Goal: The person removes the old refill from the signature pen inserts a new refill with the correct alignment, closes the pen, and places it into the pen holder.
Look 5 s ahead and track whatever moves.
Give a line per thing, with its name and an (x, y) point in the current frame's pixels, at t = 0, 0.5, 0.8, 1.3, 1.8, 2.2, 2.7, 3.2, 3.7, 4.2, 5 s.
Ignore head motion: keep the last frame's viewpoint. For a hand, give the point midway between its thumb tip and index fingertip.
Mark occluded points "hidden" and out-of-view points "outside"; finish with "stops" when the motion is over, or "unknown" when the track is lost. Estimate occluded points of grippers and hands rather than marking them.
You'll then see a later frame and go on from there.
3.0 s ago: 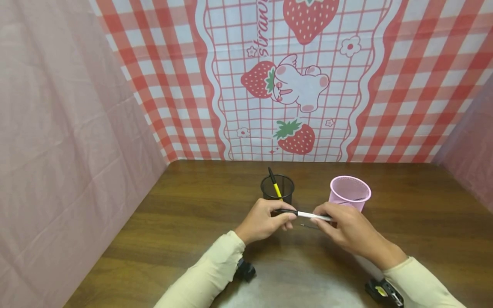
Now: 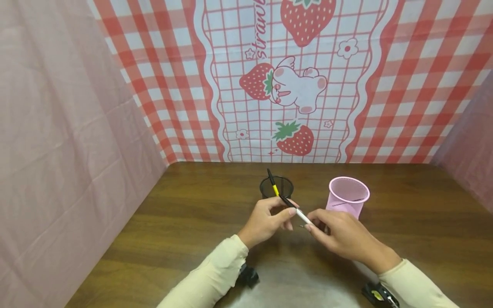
white pen with black cap: (300, 213) (298, 214) (297, 213) (294, 210) (291, 207) (288, 204) (284, 199) (274, 187) (267, 178) (267, 182) (268, 186)
left hand: (301, 209) (305, 213) (304, 212) (299, 207) (296, 202) (291, 198) (286, 194) (279, 184) (272, 174) (271, 178) (274, 182)

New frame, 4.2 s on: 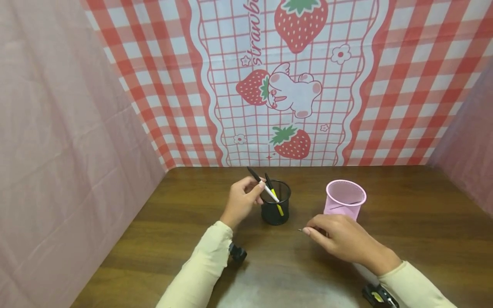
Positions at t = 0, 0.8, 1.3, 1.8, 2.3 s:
white pen with black cap: (264, 187) (266, 190) (267, 191) (268, 193) (275, 197)

